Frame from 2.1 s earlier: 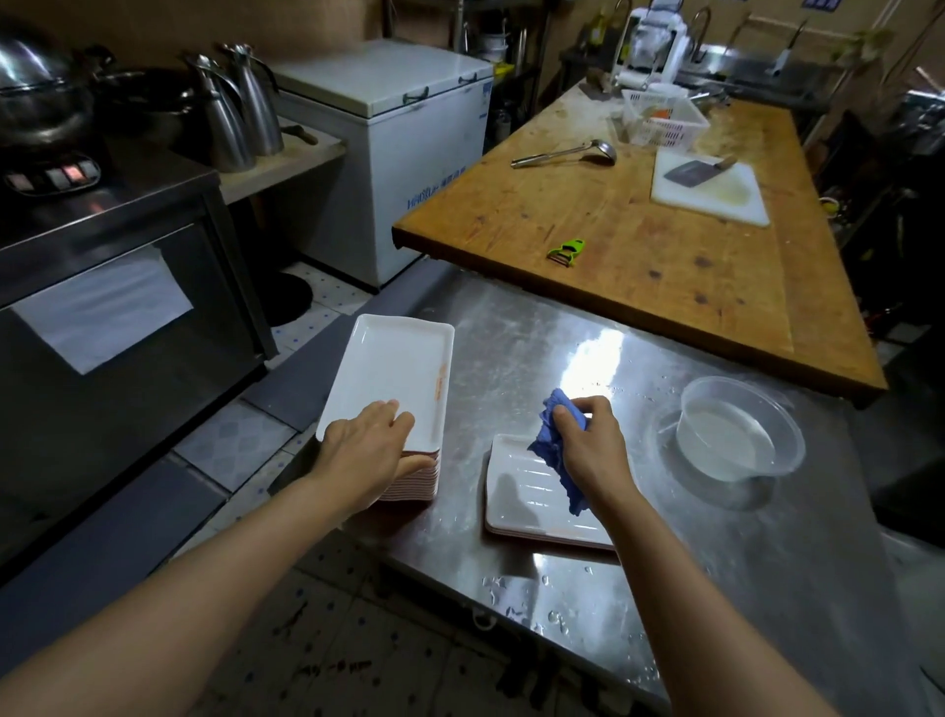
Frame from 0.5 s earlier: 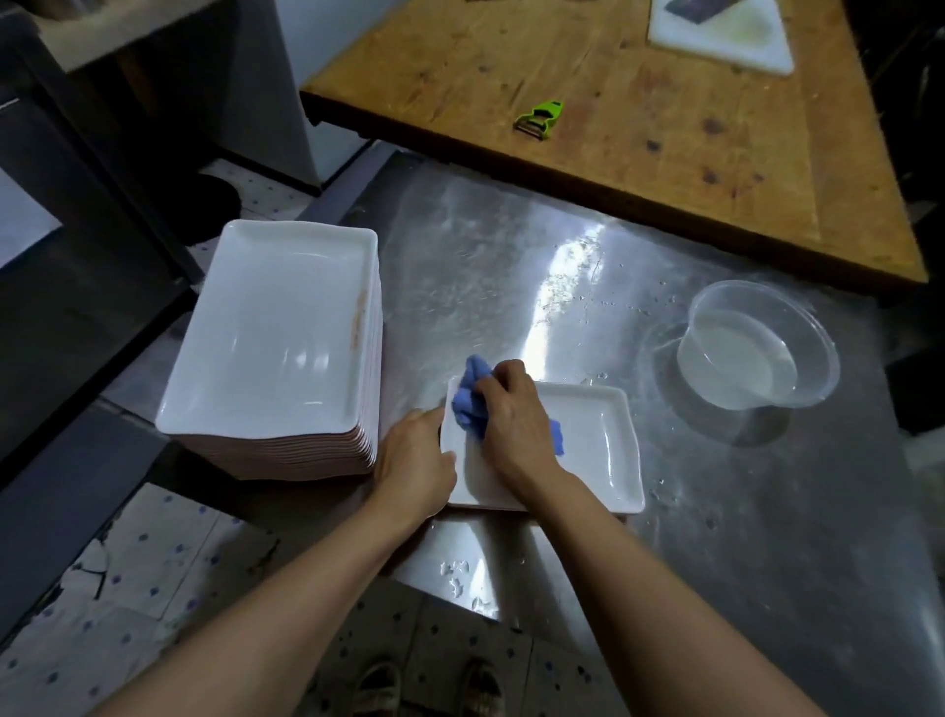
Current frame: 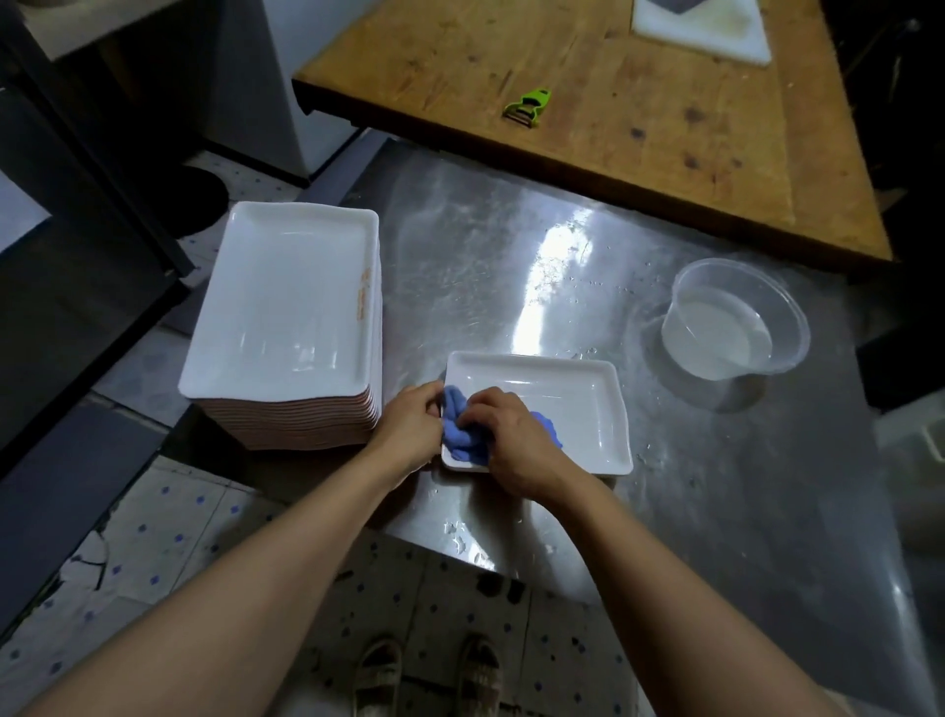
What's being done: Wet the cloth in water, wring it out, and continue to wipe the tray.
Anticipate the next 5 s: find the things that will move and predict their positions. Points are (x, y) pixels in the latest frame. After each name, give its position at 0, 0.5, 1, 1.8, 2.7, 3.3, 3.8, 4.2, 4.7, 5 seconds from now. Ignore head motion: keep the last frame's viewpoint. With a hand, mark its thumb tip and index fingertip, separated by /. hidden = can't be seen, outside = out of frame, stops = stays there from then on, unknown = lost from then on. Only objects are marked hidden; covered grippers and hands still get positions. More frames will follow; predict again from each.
blue cloth: (465, 429) (490, 450) (584, 392) (583, 442) (689, 462) (713, 460) outside outside outside outside
white rectangular tray with red underside: (537, 414) (539, 415) (536, 420) (535, 419) (544, 420) (574, 416) (817, 417) outside outside outside
left hand: (440, 421)/(460, 407) (455, 413)/(452, 392) (445, 417)/(459, 391) (442, 417)/(456, 388) (553, 459)/(544, 451) (573, 431)/(560, 437) (775, 336)/(789, 354) outside outside outside
right hand: (479, 446)/(459, 430) (514, 467)/(490, 449) (599, 400)/(595, 401) (604, 458)/(586, 441) (712, 490)/(688, 481) (739, 503)/(711, 484) outside outside outside outside

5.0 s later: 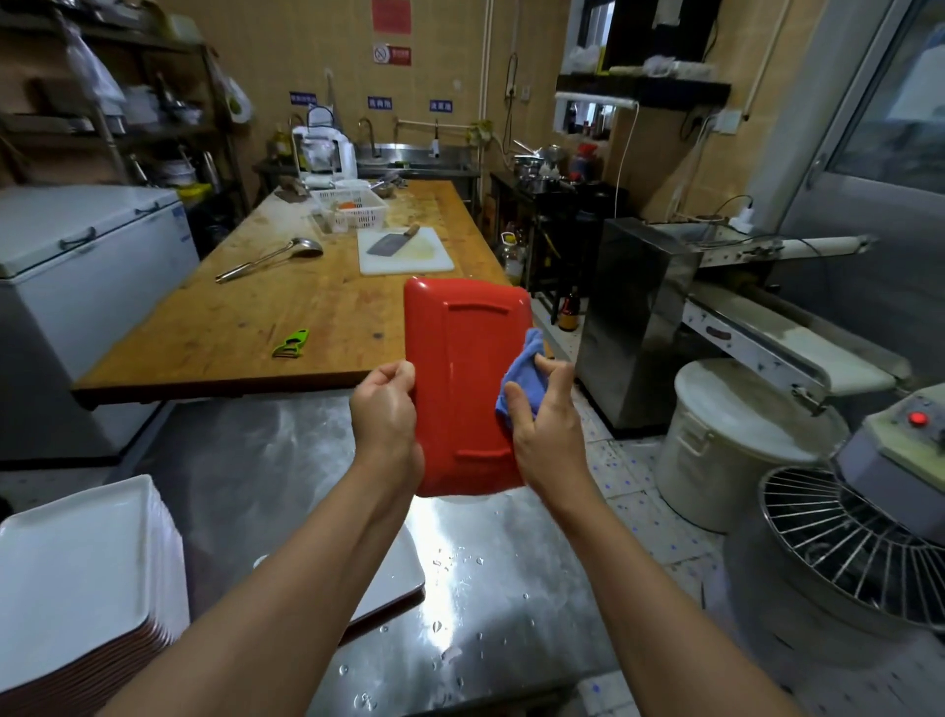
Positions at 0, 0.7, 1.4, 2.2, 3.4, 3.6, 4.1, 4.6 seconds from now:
blue cloth: (523, 378) (562, 412) (493, 353) (362, 375) (371, 447) (304, 450) (201, 499) (222, 512)
white rectangular tray with red underside: (468, 384) (462, 408) (427, 393) (419, 395) (236, 418) (132, 435) (18, 557) (57, 579)
left hand: (411, 369)/(420, 368) (390, 324)/(358, 315) (361, 353)/(372, 365) (330, 361)/(353, 364) (103, 402)/(124, 397) (34, 410)/(35, 414) (20, 588)/outside (48, 656)/(45, 652)
right hand: (508, 378)/(529, 363) (532, 396)/(534, 365) (494, 372)/(488, 339) (349, 389)/(348, 339) (381, 425)/(360, 439) (311, 427)/(289, 433) (200, 472)/(193, 481) (219, 481)/(215, 492)

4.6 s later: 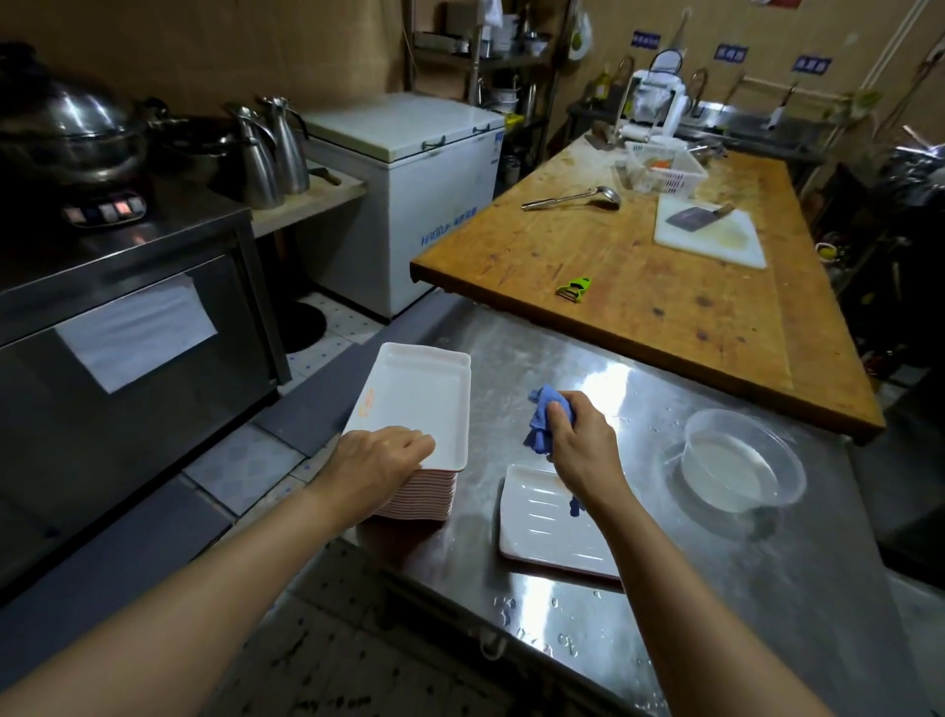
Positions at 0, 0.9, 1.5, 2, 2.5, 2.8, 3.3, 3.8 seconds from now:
blue cloth: (546, 421) (577, 449) (616, 502) (615, 502) (531, 479) (516, 483) (512, 526) (535, 550)
white rectangular tray with red underside: (561, 520) (561, 520) (562, 522) (562, 524) (575, 528) (571, 528) (572, 524) (579, 530)
left hand: (402, 455)/(409, 454) (481, 486)/(479, 447) (503, 518)/(496, 497) (494, 512)/(500, 497) (498, 515)/(501, 498) (496, 512)/(497, 497) (483, 515)/(513, 499) (508, 518)/(511, 513)
right hand: (556, 395)/(545, 402) (586, 434)/(590, 422) (614, 501)/(613, 499) (635, 499)/(631, 499) (535, 472)/(531, 484) (522, 494)/(516, 485) (533, 542)/(504, 518) (543, 570)/(527, 547)

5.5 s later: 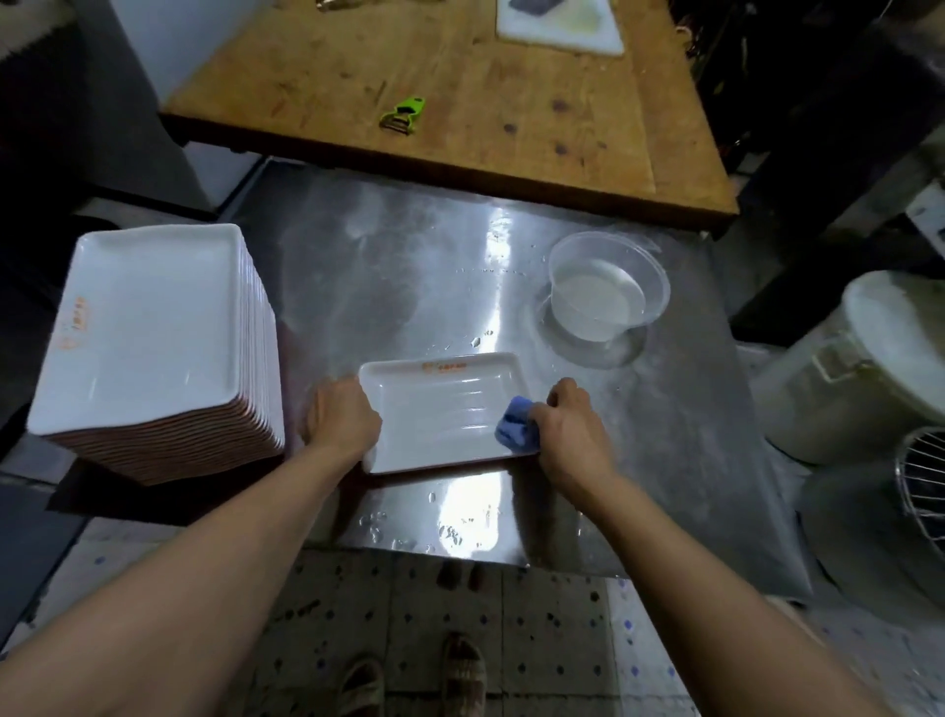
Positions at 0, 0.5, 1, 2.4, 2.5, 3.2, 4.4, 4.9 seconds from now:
blue cloth: (518, 426) (575, 411) (602, 388) (851, 117) (871, 124) (820, 258) (790, 192) (654, 123)
white rectangular tray with red underside: (446, 411) (452, 410) (454, 395) (765, 284) (777, 278) (722, 113) (625, 160) (680, 160)
left hand: (358, 411)/(360, 392) (448, 449)/(446, 444) (440, 415)/(439, 422) (634, 210)/(678, 223) (632, 211)/(677, 224) (599, 117)/(624, 102) (528, 47)/(553, 80) (543, 28)/(589, 71)
right hand: (533, 421)/(538, 421) (596, 424)/(577, 409) (629, 402)/(602, 380) outside/(865, 29) outside/(888, 44) (826, 184)/(879, 150) (771, 214)/(778, 126) (590, 169)/(588, 58)

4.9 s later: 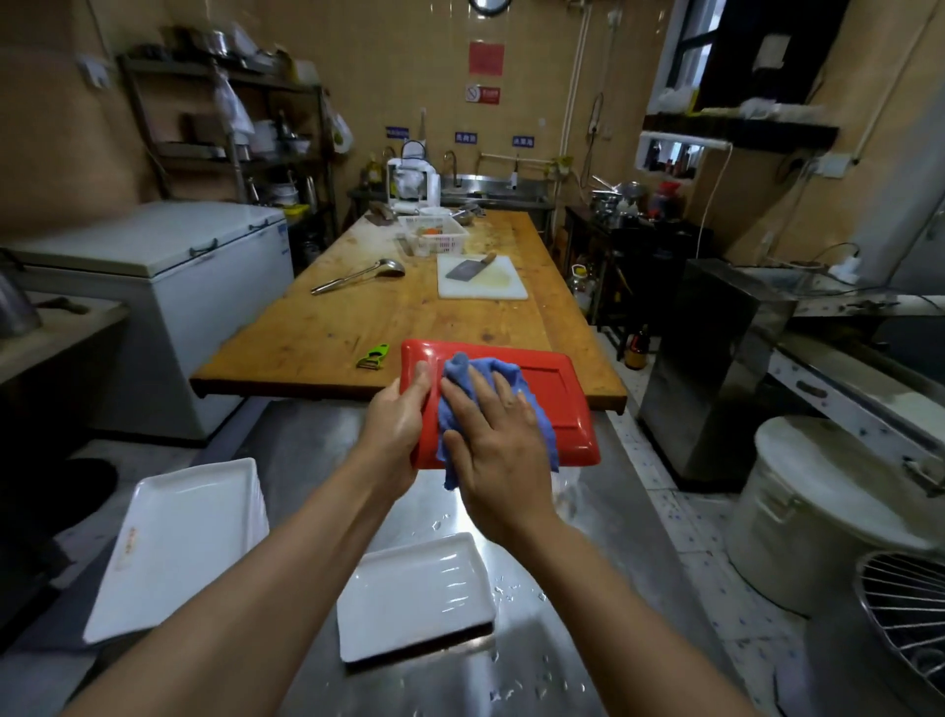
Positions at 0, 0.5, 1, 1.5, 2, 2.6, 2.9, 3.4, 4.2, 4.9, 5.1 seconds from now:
blue cloth: (475, 396) (481, 398) (447, 433) (410, 482) (340, 507) (349, 520) (357, 523) (402, 531) (450, 574) (349, 574) (352, 579)
white rectangular tray with red underside: (499, 405) (443, 435) (355, 433) (219, 432) (148, 517) (177, 547) (186, 542) (173, 539) stops
left hand: (424, 360)/(451, 370) (372, 392)/(394, 394) (256, 410)/(297, 409) (123, 403)/(146, 402) (141, 544)/(136, 537) (161, 607)/(160, 618) (176, 670)/(161, 623) (297, 577)/(285, 548) (339, 622)/(334, 601) (345, 611)/(339, 585) (342, 611)/(346, 594)
right hand: (448, 421)/(444, 372) (481, 382)/(483, 369) (456, 410)/(442, 416) (409, 441)/(416, 454) (333, 464)/(339, 482) (344, 477)/(351, 489) (352, 481)/(359, 491) (400, 503)/(401, 515) (464, 571)/(461, 563) (352, 584)/(353, 575) (358, 591)/(354, 576)

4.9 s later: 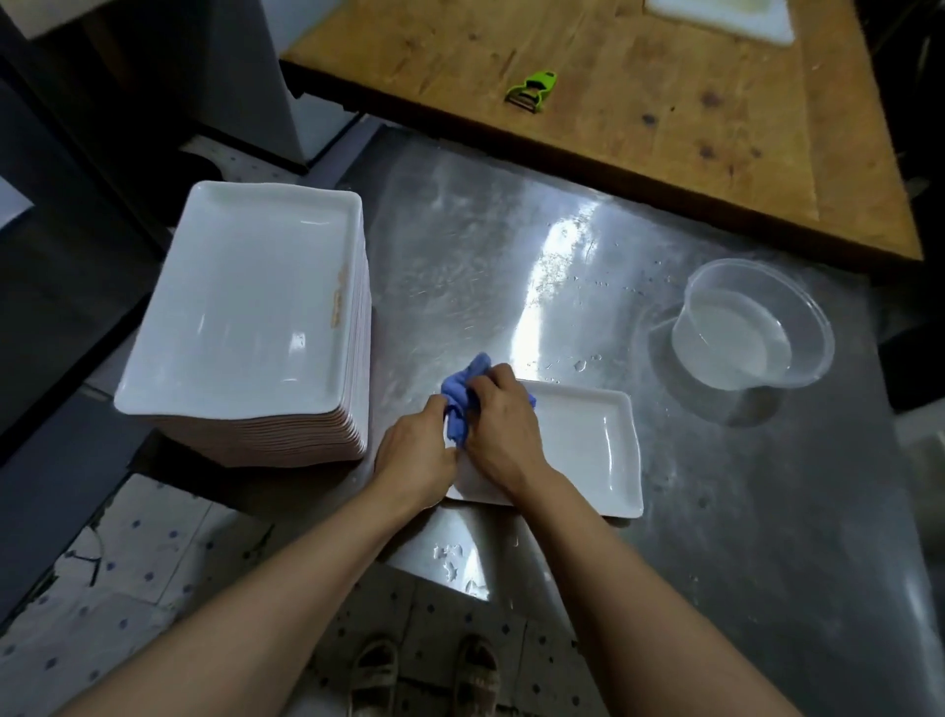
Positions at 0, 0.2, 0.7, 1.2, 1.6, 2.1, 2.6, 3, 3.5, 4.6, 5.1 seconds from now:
blue cloth: (465, 395) (467, 401) (471, 466) (496, 483) (532, 477) (597, 433) (614, 521) (515, 505) (662, 489) (849, 391) outside
white rectangular tray with red underside: (543, 446) (543, 443) (543, 448) (542, 455) (542, 457) (532, 457) (535, 461) (536, 458) (535, 458) (625, 392) (710, 394)
left hand: (454, 436)/(450, 401) (452, 435)/(458, 417) (424, 436)/(469, 411) (447, 434)/(457, 424) (447, 428)/(456, 417) (442, 427)/(447, 415) (447, 431)/(446, 409) (446, 439)/(443, 408) (467, 440)/(442, 409) (601, 356)/(608, 375) (686, 276)/(724, 292)
right hand: (468, 410)/(468, 396) (474, 419)/(468, 396) (463, 501)/(455, 479) (513, 499)/(492, 490) (549, 500)/(532, 489) (608, 474)/(607, 445) (624, 534)/(603, 523) (528, 526)/(517, 491) (684, 512)/(668, 496) (866, 411)/(844, 383) (920, 188)/(937, 94)

